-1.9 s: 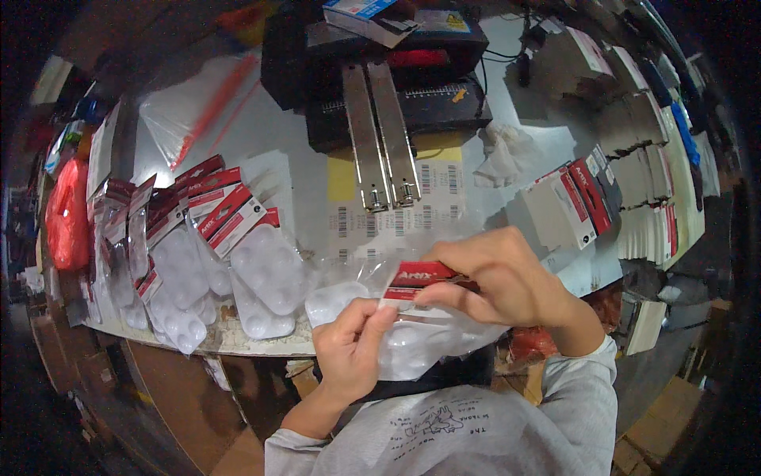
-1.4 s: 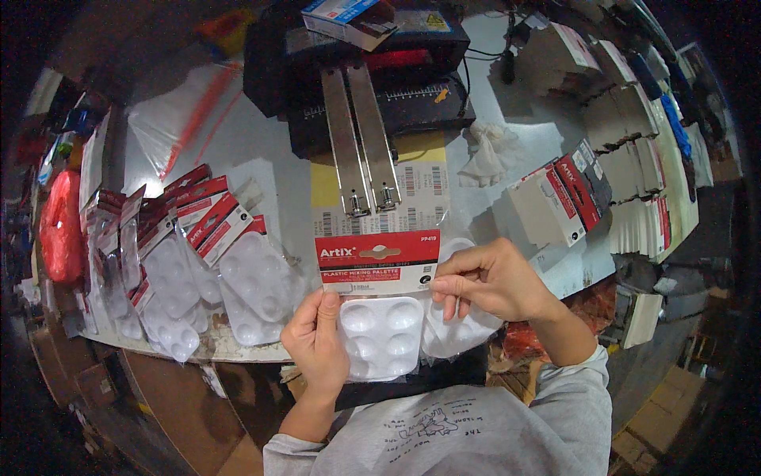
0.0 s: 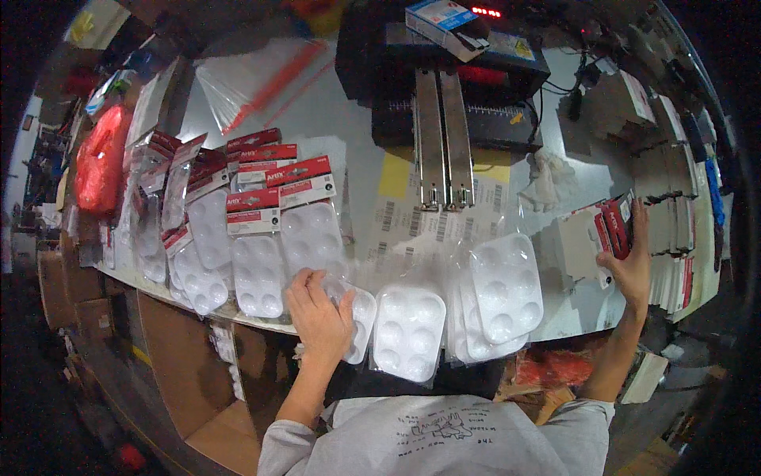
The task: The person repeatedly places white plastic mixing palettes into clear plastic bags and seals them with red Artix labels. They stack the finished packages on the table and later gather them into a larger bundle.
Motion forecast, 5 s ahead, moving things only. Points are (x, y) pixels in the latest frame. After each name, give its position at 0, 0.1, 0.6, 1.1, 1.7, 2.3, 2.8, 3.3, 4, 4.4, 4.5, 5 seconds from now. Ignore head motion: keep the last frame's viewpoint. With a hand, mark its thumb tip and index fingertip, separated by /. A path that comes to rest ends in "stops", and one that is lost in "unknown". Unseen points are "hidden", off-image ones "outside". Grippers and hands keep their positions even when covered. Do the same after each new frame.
bagged white mixing palette: (351, 319) (349, 319) (379, 337) (427, 337) (414, 336) (421, 283) (314, 262) (312, 246) stops
red Artix header card: (604, 234) (604, 237) (538, 274) (469, 276) (427, 255) (422, 199) (290, 186) stops
bagged white mixing palette: hidden hidden hidden hidden hidden hidden (342, 346) (343, 353) (448, 339) (447, 342) (441, 331) (423, 323)
red Artix header card: hidden hidden hidden hidden hidden hidden hidden (607, 234) (499, 270) (483, 278) (466, 261) (430, 241)
left hand: (345, 293)/(323, 280) (343, 287)/(321, 279) (351, 303)/(357, 288) (427, 290)/(428, 289) (390, 271)/(397, 282) (386, 218)/(388, 233) (269, 214)/(271, 212) (313, 344)/(310, 349) (444, 291)/(449, 290) (436, 294)/(437, 294) (412, 280)/(416, 284) (388, 258)/(394, 271)
right hand: (602, 250)/(638, 203) (599, 246)/(633, 202) (525, 308)/(543, 247) (462, 290)/(477, 264) (481, 285)/(476, 296) (473, 221)/(466, 234) (528, 279)/(520, 276) (611, 242)/(636, 203) (490, 289)/(499, 265) (479, 294)/(488, 273) (492, 273)/(500, 256) (480, 269)/(478, 281)

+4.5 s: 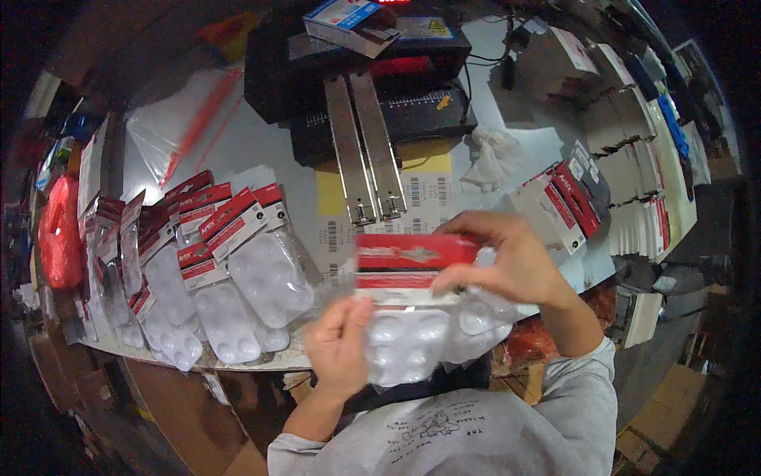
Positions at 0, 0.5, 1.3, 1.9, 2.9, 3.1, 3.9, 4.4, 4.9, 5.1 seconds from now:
bagged white mixing palette: (404, 345) (387, 337) (379, 290) (263, 301) stops
red Artix header card: (413, 269) (375, 253) (362, 209) (231, 245) stops
bagged white mixing palette: hidden hidden hidden hidden (426, 350) (418, 352) (418, 366) (402, 354) (391, 293) (390, 293)
red Artix header card: hidden hidden hidden (560, 202) (560, 201) (561, 203) (440, 299) (398, 273) (362, 207) (361, 206)
left hand: (363, 300)/(370, 301) (338, 280)/(348, 291) (316, 245)/(322, 256) (351, 305)/(333, 282) (395, 303)/(408, 291) (391, 305)/(405, 297) (396, 322)/(399, 322) (357, 307)/(364, 305) (333, 245)/(342, 261) (332, 240)/(340, 256)
right hand: (444, 276)/(450, 254) (434, 269)/(436, 281) (446, 208)/(450, 203) (464, 224)/(480, 174) (549, 231)/(583, 162) (550, 218)/(572, 173) (439, 306)/(446, 277) (453, 301)/(455, 314) (415, 223)/(410, 238) (416, 221)/(410, 233)

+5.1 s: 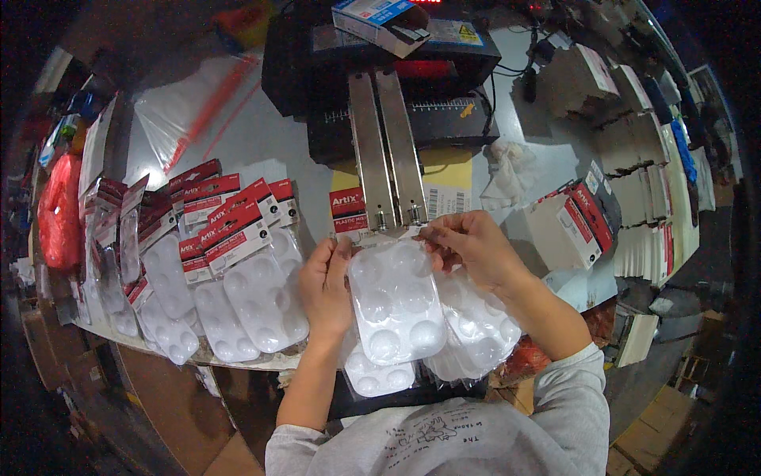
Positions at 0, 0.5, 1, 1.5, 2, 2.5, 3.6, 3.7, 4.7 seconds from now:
bagged white mixing palette: (397, 301) (392, 298) (236, 305) (236, 305) (236, 305) (236, 305) (236, 305) hidden hidden
red Artix header card: (376, 211) (379, 209) (205, 241) (205, 241) (205, 241) (205, 241) (205, 241) hidden hidden
bagged white mixing palette: hidden hidden hidden (414, 360) (422, 373) (418, 361) (372, 308) (271, 310) (249, 313)
red Artix header card: hidden (574, 227) (571, 213) (573, 214) (460, 306) (434, 294) (357, 222) (239, 236) (221, 242)
red Artix header card: hidden hidden hidden hidden hidden hidden (580, 225) (571, 223) (444, 297)
left hand: (342, 243)/(349, 260) (342, 246)/(345, 263) (407, 303)/(383, 293) (375, 316)/(372, 310) (410, 336)/(414, 327) (384, 320)/(387, 321) (306, 251)/(310, 250) (226, 263)/(218, 248) (402, 325)/(405, 322)
right hand: (430, 230)/(423, 242) (430, 234)/(425, 239) (565, 227)/(600, 186) (571, 219)/(600, 186) (463, 308)/(463, 285) (468, 291)/(473, 262) (480, 226)/(495, 199) (564, 215)/(603, 172) (439, 313)/(444, 285)

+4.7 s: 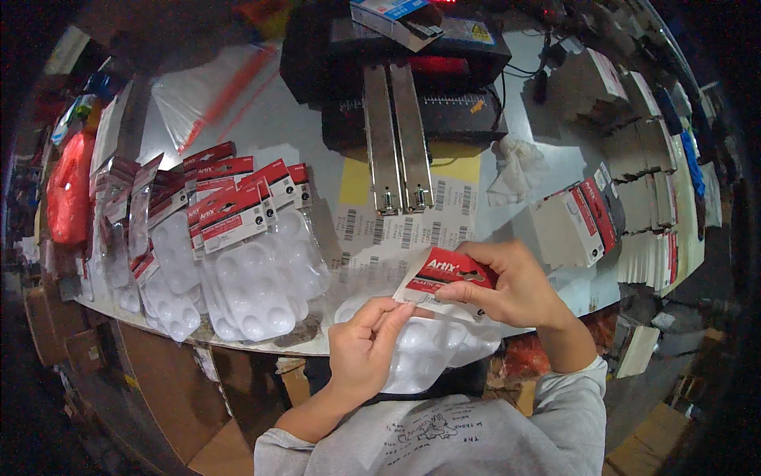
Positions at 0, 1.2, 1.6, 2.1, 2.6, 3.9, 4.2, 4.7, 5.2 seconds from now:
bagged white mixing palette: (419, 352) (397, 282) (258, 290) (247, 280) (247, 280) (247, 280) (247, 280) hidden hidden
red Artix header card: (447, 283) (383, 197) (221, 219) (189, 251) stops
bagged white mixing palette: hidden hidden hidden (460, 317) (431, 364) (403, 335) (400, 277) (242, 291) (213, 228)
red Artix header card: hidden hidden (580, 217) (582, 213) (456, 291) (400, 254) (386, 194) (191, 212) (208, 168)
left hand: (404, 310)/(407, 307) (345, 222)/(351, 234) (215, 246)/(198, 236) (414, 293)/(403, 293) (405, 317)/(409, 308) (352, 278)/(359, 289) (346, 220)/(354, 232) (203, 249)/(192, 246) (275, 291)/(257, 255)
right hand: (441, 297)/(447, 272) (437, 218)/(432, 228) (570, 218)/(609, 174) (575, 218)/(607, 179) (460, 283)/(459, 266) (448, 276)/(444, 289) (439, 217)/(432, 224) (596, 198)/(618, 177) (575, 211)/(612, 175)

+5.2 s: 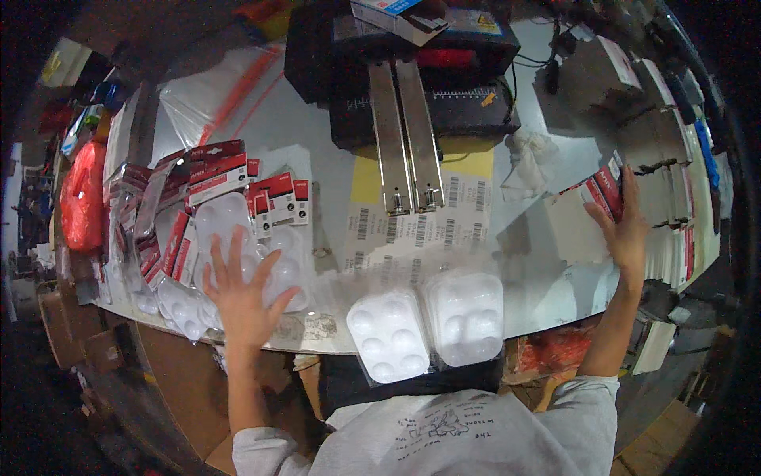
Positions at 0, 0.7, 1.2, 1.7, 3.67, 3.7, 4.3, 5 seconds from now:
bagged white mixing palette: (226, 232) (298, 202) stops
red Artix header card: (218, 174) (276, 150) stops
bagged white mixing palette: hidden hidden (429, 344) (426, 347) (289, 275) stops
red Artix header card: (591, 208) (594, 206) (461, 288) (447, 308) (238, 222) stops
bagged white mixing palette: hidden hidden hidden hidden (432, 347) (432, 347) (414, 335) (411, 279)
red Artix header card: hidden hidden hidden hidden (466, 284) (464, 288) (423, 260) (396, 197)
left hand: (290, 290)/(271, 256) (352, 302)/(337, 302) (400, 308)/(402, 298) (413, 298)/(417, 288) (424, 306)/(424, 300) (425, 305)/(424, 300) (377, 278)/(382, 280) (361, 225)/(369, 237)
right hand: (591, 205)/(628, 168) (598, 202)/(621, 182) (461, 300)/(484, 261) (438, 290)/(432, 280) (470, 282)/(472, 263) (469, 283)/(471, 265) (474, 288)/(470, 291) (457, 218)/(448, 226)

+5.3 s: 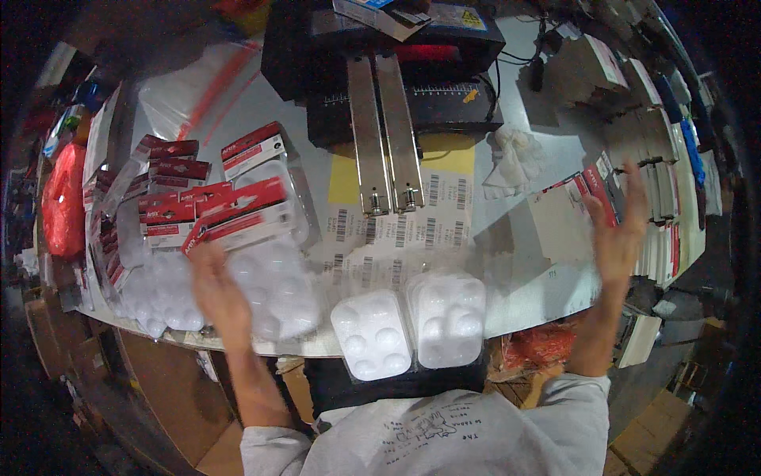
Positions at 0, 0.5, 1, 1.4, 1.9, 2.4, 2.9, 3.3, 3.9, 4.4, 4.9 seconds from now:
bagged white mixing palette: (274, 289) (243, 302) stops
red Artix header card: (240, 219) (227, 238) stops
bagged white mixing palette: hidden (440, 320) (418, 363) (449, 395) (415, 355) (414, 355) (415, 354) (417, 346) (393, 341) (392, 304) (367, 299)
red Artix header card: (579, 208) (582, 207) (567, 211) (512, 236) (381, 287) stops
red Artix header card: hidden hidden hidden (579, 192) (536, 212) (446, 297) (426, 300) (431, 292) (388, 266) (381, 225) (347, 214)
left hand: (229, 236)/(221, 232) (418, 287)/(405, 281) (394, 317)/(398, 309) (444, 400)/(455, 390) (397, 314)/(411, 304) (399, 315)/(407, 309) (401, 315)/(401, 313) (392, 311)/(393, 312) (339, 295)/(354, 305) (338, 240)/(348, 252) (293, 241)/(303, 239)
right hand: (581, 195)/(613, 161) (576, 215)/(609, 179) (562, 211)/(605, 174) (545, 207)/(594, 174) (512, 236)/(536, 175) (441, 295)/(436, 266) (422, 299)/(443, 284) (430, 280)/(442, 264) (452, 297)/(449, 305) (434, 239)/(428, 250) (511, 157)/(520, 137)

